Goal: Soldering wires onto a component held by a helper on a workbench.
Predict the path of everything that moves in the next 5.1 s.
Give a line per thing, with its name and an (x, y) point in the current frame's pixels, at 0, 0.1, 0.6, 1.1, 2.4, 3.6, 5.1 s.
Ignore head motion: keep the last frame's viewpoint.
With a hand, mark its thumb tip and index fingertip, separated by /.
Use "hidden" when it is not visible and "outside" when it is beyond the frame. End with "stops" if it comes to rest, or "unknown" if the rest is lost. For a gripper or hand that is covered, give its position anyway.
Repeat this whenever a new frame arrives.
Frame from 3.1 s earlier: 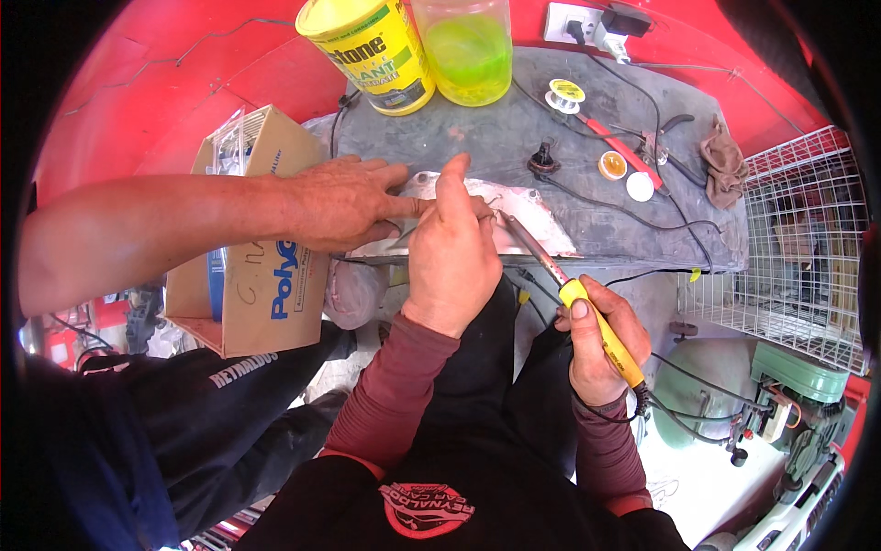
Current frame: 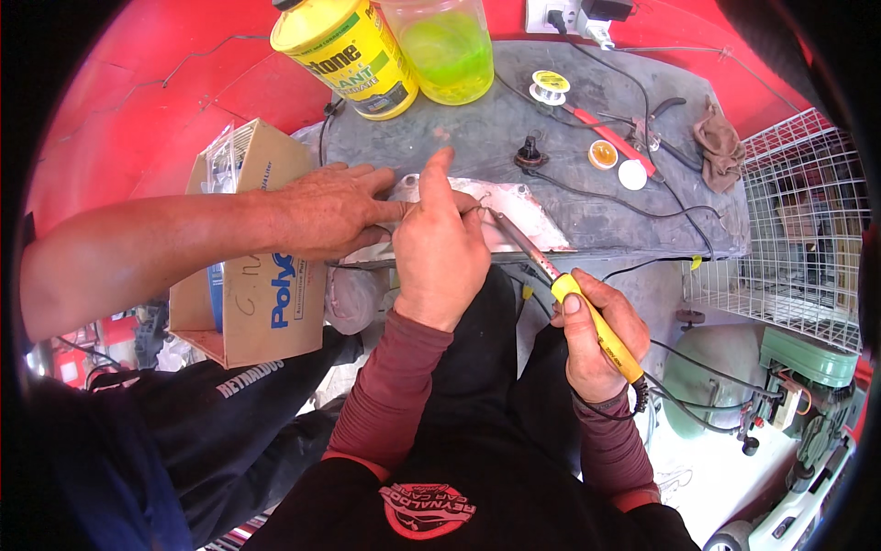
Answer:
yellow-handled soldering iron: hidden (565, 289) (570, 289) (567, 296) (568, 289) (564, 290) (710, 212)

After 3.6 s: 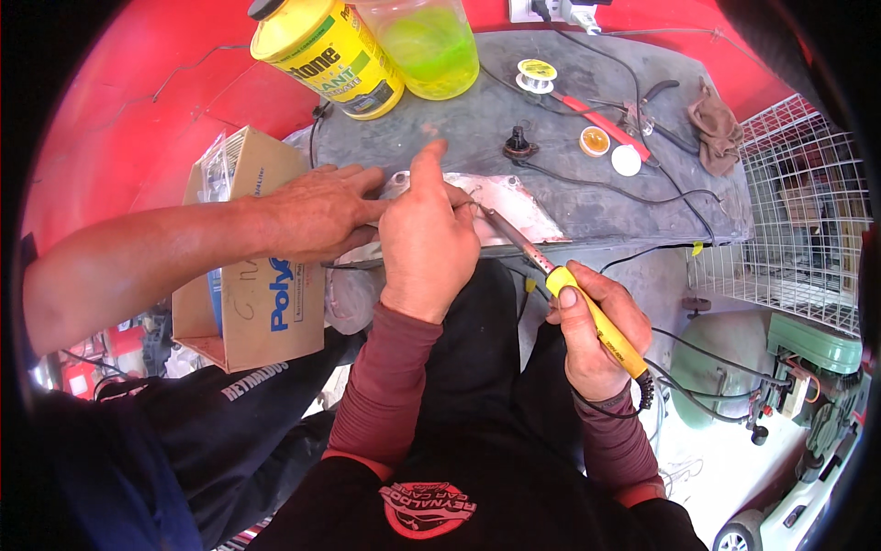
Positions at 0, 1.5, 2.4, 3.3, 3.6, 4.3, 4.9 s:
yellow-handled soldering iron: (562, 282) (710, 197) (595, 250) (591, 254) (587, 254) stops
right hand: (563, 294)/(571, 274) (730, 197)/(710, 190) (613, 254)/(600, 235) (606, 256)/(595, 241) (602, 259)/(592, 241) stops

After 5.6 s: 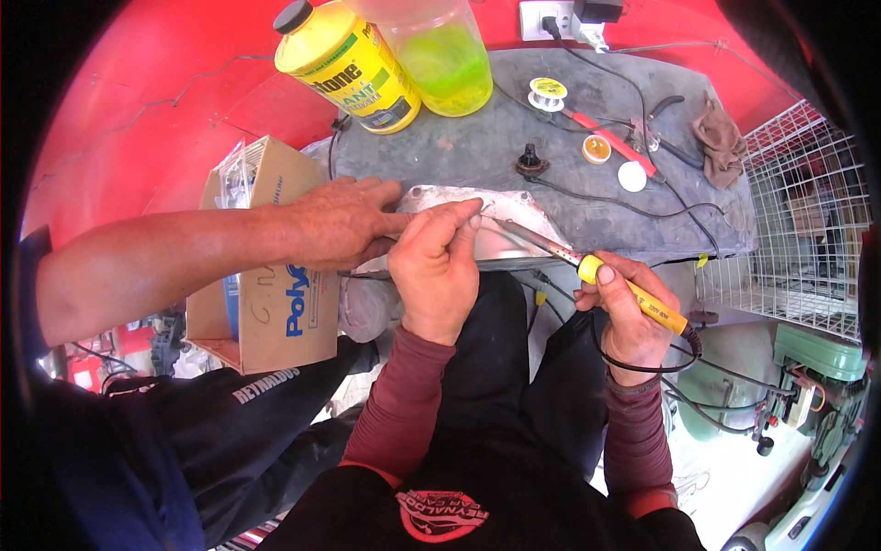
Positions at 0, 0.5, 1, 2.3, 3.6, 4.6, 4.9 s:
left hand: (471, 218)/(473, 203) (474, 226)/(475, 214) (460, 249)/(464, 233) (472, 224)/(462, 185) stops

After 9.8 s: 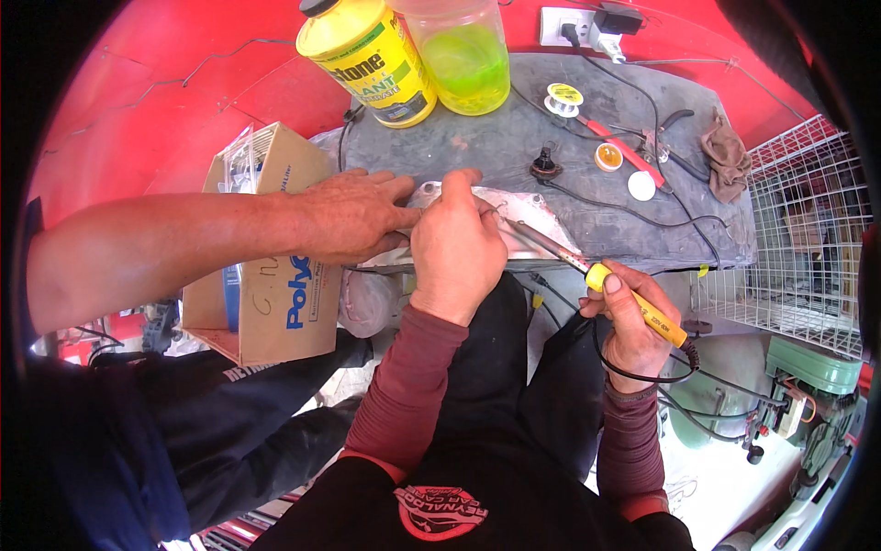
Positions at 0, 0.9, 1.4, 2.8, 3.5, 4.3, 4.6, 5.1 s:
yellow-handled soldering iron: (599, 277) (602, 280) (607, 291) (568, 315) (568, 314) (594, 300) (597, 297) (608, 282)
left hand: (480, 215)/(473, 179) (473, 212)/(461, 156) (476, 221)/(463, 168) (481, 236)/(478, 187) (482, 237)/(479, 189) stops
right hand: (613, 279)/(604, 265) (612, 282)/(606, 267) (611, 303)/(616, 279) (562, 334)/(581, 307) (563, 329)/(581, 305) (600, 308)/(600, 289) (604, 301)/(604, 283) (621, 284)/(611, 273)

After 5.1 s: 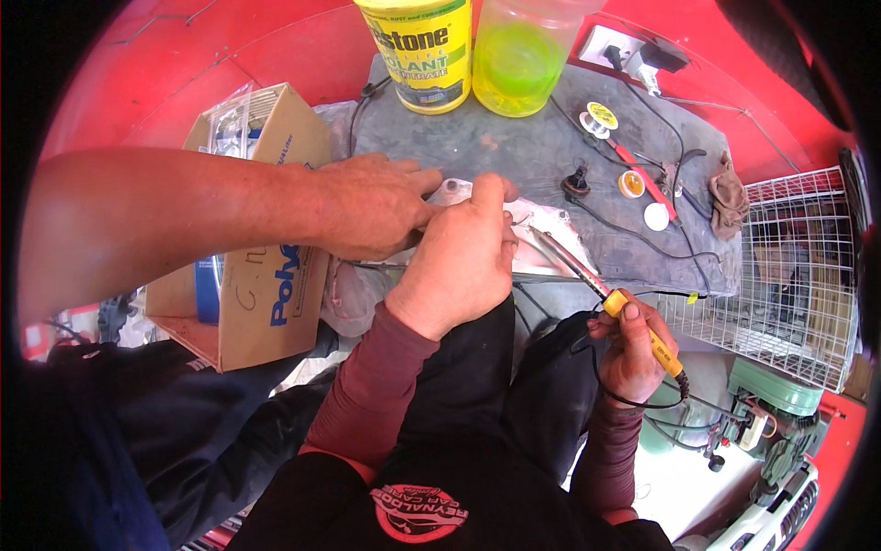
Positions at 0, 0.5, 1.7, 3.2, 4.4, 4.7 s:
yellow-handled soldering iron: (617, 303) (624, 301) (627, 295) (583, 331) (608, 318) (614, 321)
right hand: (632, 307)/(619, 294) (643, 304)/(624, 293) (657, 290)/(628, 293) (579, 351)/(596, 327) (614, 331)/(616, 313) (619, 336)/(622, 315)

